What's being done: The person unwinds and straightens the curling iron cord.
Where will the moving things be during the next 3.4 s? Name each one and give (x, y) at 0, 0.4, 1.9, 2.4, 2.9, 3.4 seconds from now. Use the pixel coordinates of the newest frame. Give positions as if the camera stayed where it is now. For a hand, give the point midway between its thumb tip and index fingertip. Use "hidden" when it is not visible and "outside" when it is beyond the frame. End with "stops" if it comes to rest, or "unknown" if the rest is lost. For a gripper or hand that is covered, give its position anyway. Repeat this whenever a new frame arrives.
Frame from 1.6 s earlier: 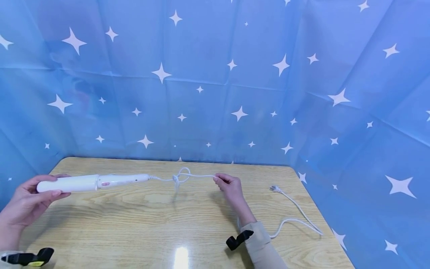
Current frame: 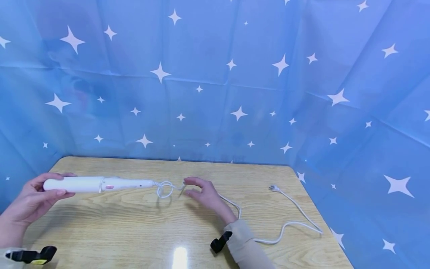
white curling iron with cord: (101, 184) (103, 183) (79, 180) (83, 183) (81, 190) (81, 190)
left hand: (72, 184) (72, 183) (43, 184) (53, 181) (59, 185) (56, 185)
right hand: (190, 186) (183, 188) (210, 180) (200, 193) (196, 197) (196, 197)

